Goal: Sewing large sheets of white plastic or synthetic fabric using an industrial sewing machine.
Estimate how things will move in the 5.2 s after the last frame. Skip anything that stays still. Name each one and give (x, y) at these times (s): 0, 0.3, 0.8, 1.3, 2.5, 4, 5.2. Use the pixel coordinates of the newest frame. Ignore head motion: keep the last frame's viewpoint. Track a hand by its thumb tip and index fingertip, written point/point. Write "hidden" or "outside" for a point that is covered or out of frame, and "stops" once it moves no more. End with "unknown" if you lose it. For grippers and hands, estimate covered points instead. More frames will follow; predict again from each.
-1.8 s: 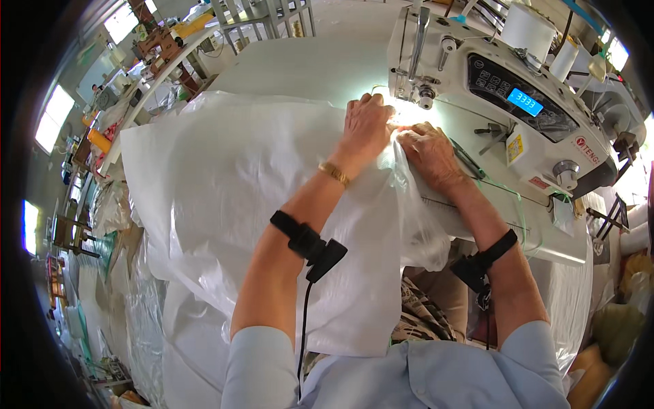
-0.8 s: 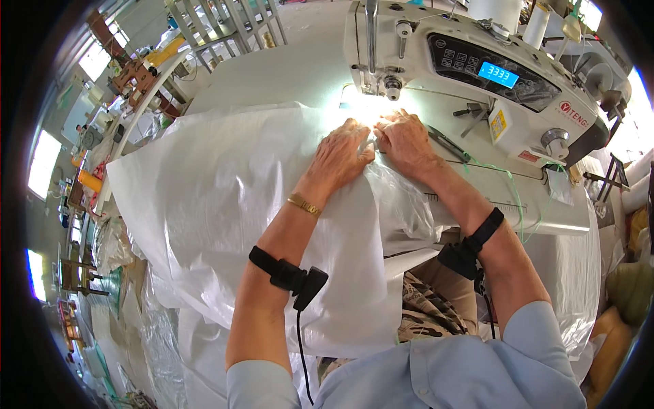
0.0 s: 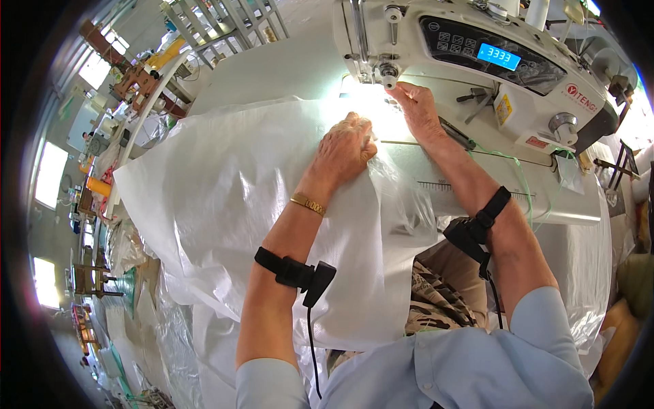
large white plastic sheet: (261, 204) (258, 205) (256, 204) (285, 217) (269, 218) (262, 243) (259, 247)
left hand: (371, 143)/(366, 127) (368, 138)/(362, 130) (363, 129)/(354, 117) (285, 172)/(267, 140) (341, 312)/(348, 278) (318, 285)/(307, 290) (326, 282)/(327, 288)
right hand: (384, 87)/(386, 92) (380, 90)/(384, 90) (375, 114)/(381, 97) (386, 263)/(381, 248) (351, 218)/(350, 212) (332, 316)/(332, 317) (347, 293)/(343, 290)

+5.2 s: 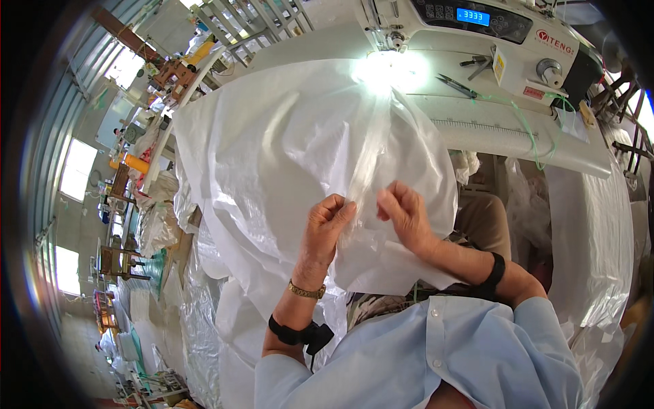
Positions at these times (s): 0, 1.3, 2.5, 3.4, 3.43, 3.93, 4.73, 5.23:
large white plastic sheet: (296, 169) (301, 173) (298, 175) (290, 177) (293, 173) (296, 180) (290, 184) (291, 184)
left hand: (352, 204)/(353, 212) (362, 206)/(364, 218) (382, 213)/(377, 217) (361, 203)/(356, 208) (357, 199)/(352, 204) (375, 211)/(365, 216) (388, 215)/(380, 220) (384, 215)/(387, 218)
right hand: (370, 211)/(367, 216) (382, 185)/(386, 173) (422, 229)/(422, 223) (393, 225)/(392, 202) (384, 235)/(382, 212) (356, 309)/(361, 299) (402, 219)/(410, 222) (386, 251)/(391, 247)

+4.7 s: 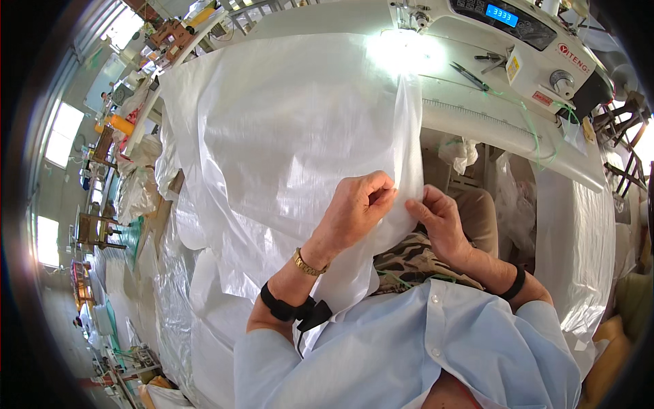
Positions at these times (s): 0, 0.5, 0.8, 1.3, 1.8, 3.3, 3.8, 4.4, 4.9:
large white plastic sheet: (291, 148) (292, 148) (290, 148) (289, 89) (279, 127) (293, 142) (300, 133) (287, 109) (291, 101)
left hand: (393, 192)/(384, 197) (388, 191)/(390, 196) (378, 187)/(373, 195) (344, 142)/(341, 141) (357, 207)/(358, 202) (360, 192)/(363, 174) (395, 189)/(393, 186) (392, 140)/(387, 141) (406, 82)/(404, 85)
right hand: (406, 198)/(413, 203) (387, 230)/(393, 226) (379, 225)/(385, 218) (309, 141)/(306, 131) (388, 173)/(390, 169) (393, 118)/(399, 99) (393, 81)/(406, 68) (397, 82)/(410, 68) (411, 77)/(411, 69)

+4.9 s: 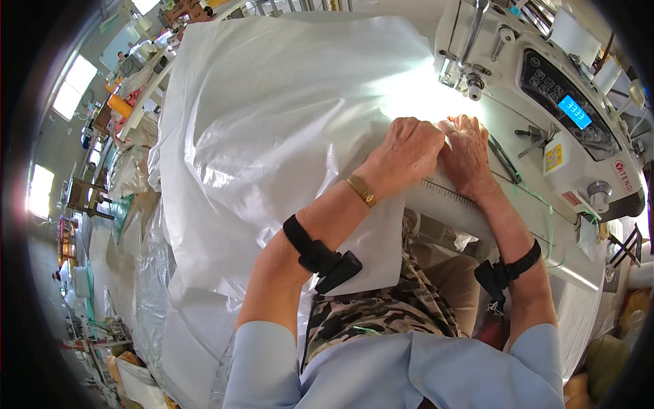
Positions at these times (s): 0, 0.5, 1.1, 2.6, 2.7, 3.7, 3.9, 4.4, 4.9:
large white plastic sheet: (286, 143) (293, 138) (291, 146) (299, 156) (298, 156) (328, 174) (308, 218) (284, 224) (270, 237)
left hand: (428, 148)/(425, 150) (373, 162)/(360, 131) (315, 122)/(315, 101) (316, 121)/(315, 98) (317, 121)/(316, 98) (360, 282)/(374, 237) (386, 331)/(399, 311) (320, 307)/(312, 291) (246, 283)/(240, 267)
right hand: (435, 139)/(437, 126) (439, 133)/(441, 118) (361, 236)/(357, 231) (308, 213)/(317, 217) (311, 211)/(318, 216) (395, 262)/(392, 264) (385, 275)/(378, 263) (388, 278)/(380, 261) (376, 272)/(374, 251)

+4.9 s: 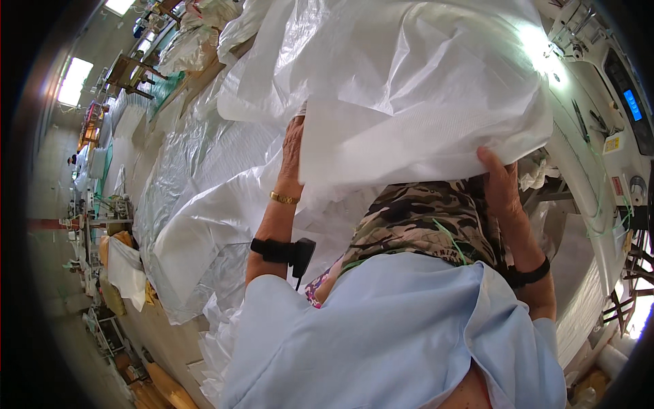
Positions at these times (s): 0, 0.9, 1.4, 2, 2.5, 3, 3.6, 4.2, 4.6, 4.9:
large white plastic sheet: (388, 87) (382, 77) (395, 94) (404, 88) (441, 51) (439, 43) (416, 61) (457, 104) (432, 97) (384, 62)
left hand: (325, 135)/(326, 118) (286, 198)/(258, 194) (279, 150)/(283, 136) (322, 188)/(330, 179) (428, 142)/(434, 112) (419, 86)/(418, 61) (426, 157)/(429, 155) (412, 153)/(413, 144) (392, 184)/(395, 175) (369, 188)/(374, 179)
right hand: (483, 149)/(479, 137) (562, 84)/(547, 69) (604, 114)/(590, 96) (467, 163)/(464, 159) (491, 144)/(486, 136) (461, 163)/(451, 161) (450, 163)/(446, 162) (570, 249)/(568, 215) (547, 240)/(543, 224) (477, 219)/(474, 220)

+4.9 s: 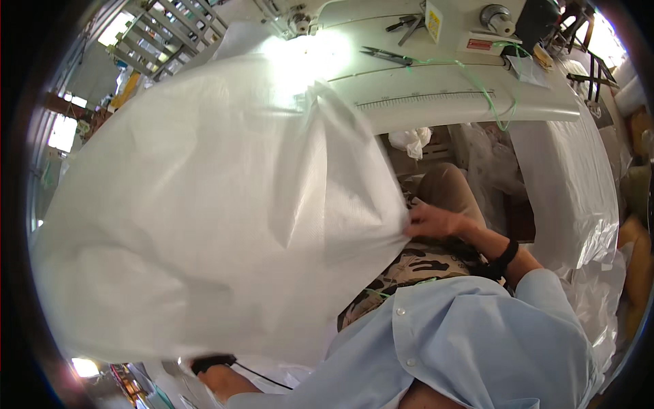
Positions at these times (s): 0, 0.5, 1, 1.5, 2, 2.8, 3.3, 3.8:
large white plastic sheet: (235, 204) (245, 184) (243, 174) (240, 176) (232, 189) (254, 205) (257, 207) (258, 195)
left hand: (329, 279)/(326, 269) (318, 305)/(315, 294) (311, 305)/(312, 294) (293, 243)/(287, 242) (219, 222)/(215, 222) (341, 247)/(328, 252) (336, 247)/(339, 246) (330, 237)/(334, 243)
right hand: (406, 230)/(408, 229) (409, 235)/(410, 234) (335, 230)/(348, 229) (318, 270)/(326, 258) (291, 134)/(290, 131) (359, 260)/(368, 255) (349, 289)/(352, 279) (354, 281)/(351, 277)

